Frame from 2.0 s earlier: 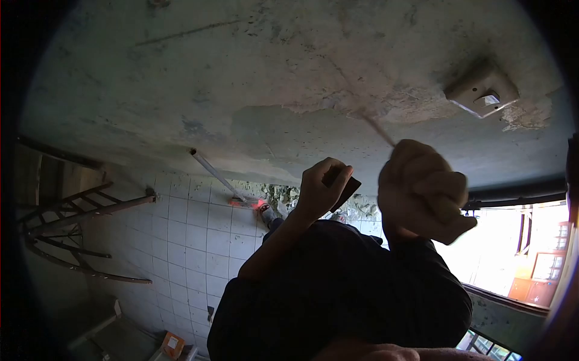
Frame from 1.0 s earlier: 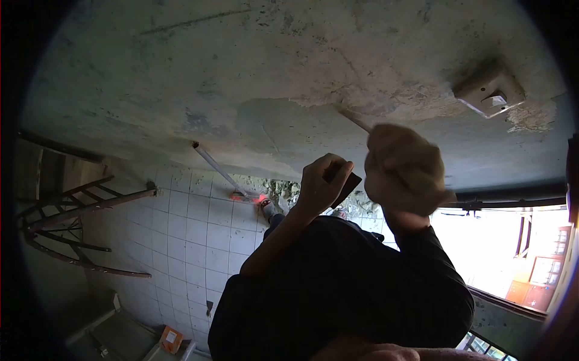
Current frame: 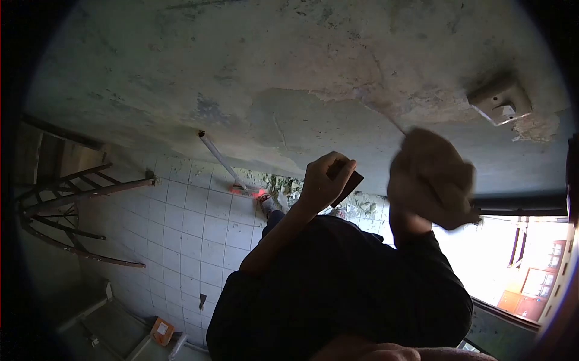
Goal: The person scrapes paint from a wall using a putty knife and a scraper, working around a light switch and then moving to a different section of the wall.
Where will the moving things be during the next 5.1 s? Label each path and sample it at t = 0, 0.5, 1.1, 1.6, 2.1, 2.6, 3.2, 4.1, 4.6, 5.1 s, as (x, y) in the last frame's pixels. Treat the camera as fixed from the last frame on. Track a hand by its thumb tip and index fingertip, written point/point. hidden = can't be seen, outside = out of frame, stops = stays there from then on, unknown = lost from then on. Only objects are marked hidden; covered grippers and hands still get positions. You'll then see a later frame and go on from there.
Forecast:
putty knife with wooden handle: (401, 131) (422, 132) (418, 131) (407, 132) (424, 140) (409, 131) (419, 141) (402, 138) (391, 135) (366, 170)
flat black scraper: (347, 185) (352, 183) (357, 184) (358, 184) (357, 185) (357, 187) (354, 189) (354, 198) (350, 198) (342, 201)
left hand: (353, 164)/(347, 165) (358, 162)/(353, 164) (364, 166)/(359, 167) (367, 164)/(361, 165) (365, 165)/(359, 165) (365, 168)/(359, 170) (362, 168)/(356, 169) (362, 180)/(356, 180) (359, 176)/(352, 177) (352, 175)/(351, 177)
right hand: (419, 175)/(415, 170) (494, 222)/(440, 168) (430, 164)/(436, 173) (419, 150)/(425, 166) (431, 157)/(437, 174) (427, 154)/(438, 177) (467, 199)/(431, 183) (427, 145)/(421, 162) (436, 177)/(412, 166) (380, 201)/(369, 199)

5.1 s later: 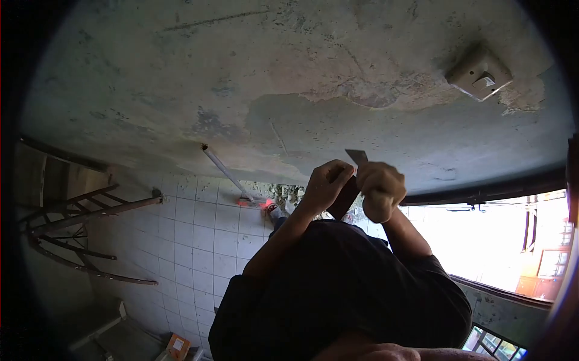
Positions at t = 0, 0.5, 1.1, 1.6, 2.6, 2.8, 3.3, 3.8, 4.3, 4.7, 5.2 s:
putty knife with wooden handle: (361, 161) (361, 180) (316, 193) (272, 204) (259, 251) (246, 255) (225, 218) (219, 163) (230, 149) (234, 147) (232, 144)
flat black scraper: (344, 198) (336, 211) (305, 210) (253, 215) (234, 259) (223, 262) (202, 230) (197, 176) (207, 165) stops
left hand: (351, 171)/(351, 173) (352, 188)/(354, 192) (308, 180)/(309, 190) (268, 183)/(267, 200) (261, 230)/(268, 244) (242, 238)/(252, 245) (226, 210)/(218, 213) (220, 160)/(217, 162) (231, 147)/(229, 147) stops
right hand: (377, 188)/(367, 189) (349, 221)/(358, 215) (315, 210)/(316, 214) (265, 228)/(269, 220) (260, 266)/(255, 263) (249, 267)/(250, 265) (220, 230)/(221, 232) (207, 179)/(222, 166) (217, 166)/(232, 155) (217, 162)/(232, 153) (217, 161)/(230, 152)

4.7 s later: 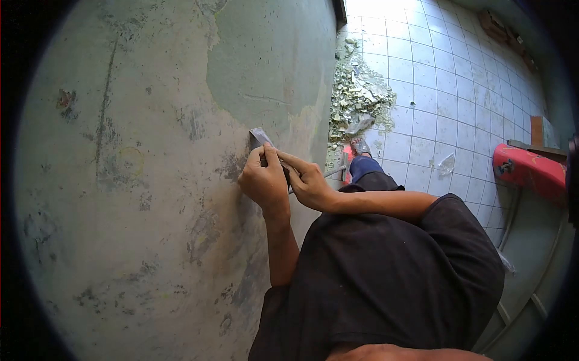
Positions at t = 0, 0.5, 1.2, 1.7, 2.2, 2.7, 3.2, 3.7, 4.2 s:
putty knife with wooden handle: (269, 145) (266, 148) (265, 122) (274, 142) (271, 146) (270, 140) (268, 145) (265, 142) (263, 147)
flat black scraper: (286, 176) (286, 179) (287, 185) (288, 189) (294, 202) (288, 186) (287, 185) hidden hidden
left hand: (268, 145)/(266, 151) (268, 146)/(269, 154) (267, 125)/(266, 133) (271, 156)/(267, 157) (269, 154)/(293, 152) (266, 146)/(283, 149) (270, 152)/(284, 154) stops
right hand: (286, 167)/(276, 149) (285, 167)/(275, 153) (281, 142)/(273, 127) (290, 163)/(280, 146) (284, 165)/(276, 150) (282, 160)/(275, 148) (282, 162)/(275, 149) (280, 162)/(271, 148) (280, 167)/(271, 152)

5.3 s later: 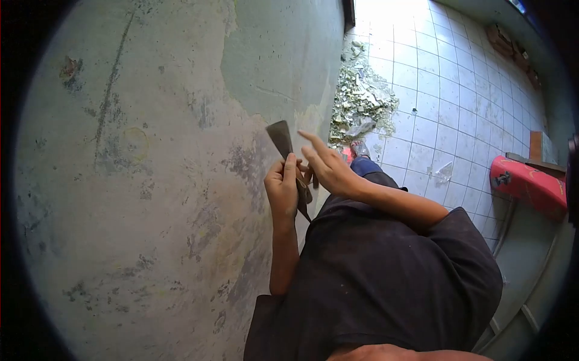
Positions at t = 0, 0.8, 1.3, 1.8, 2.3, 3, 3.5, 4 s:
putty knife with wooden handle: (288, 153) (271, 135) (273, 106) (274, 133) (275, 129) (274, 119) (272, 120) (274, 131)
flat black scraper: (303, 203) (312, 206) (314, 177) (320, 200) (326, 192) (320, 188) (321, 189) (325, 195)
left hand: (290, 156)/(301, 165) (292, 169)/(287, 181) (291, 142)/(291, 156) (298, 166)/(295, 175) (302, 157)/(299, 167) (297, 155)/(296, 163) (295, 154)/(295, 162) (300, 159)/(298, 160)
right hand: (304, 153)/(295, 143) (270, 121)/(274, 136) (272, 90)/(279, 109) (271, 119)/(281, 135) (273, 116)/(281, 130) (272, 108)/(280, 123) (270, 108)/(278, 124) (270, 114)/(280, 129)

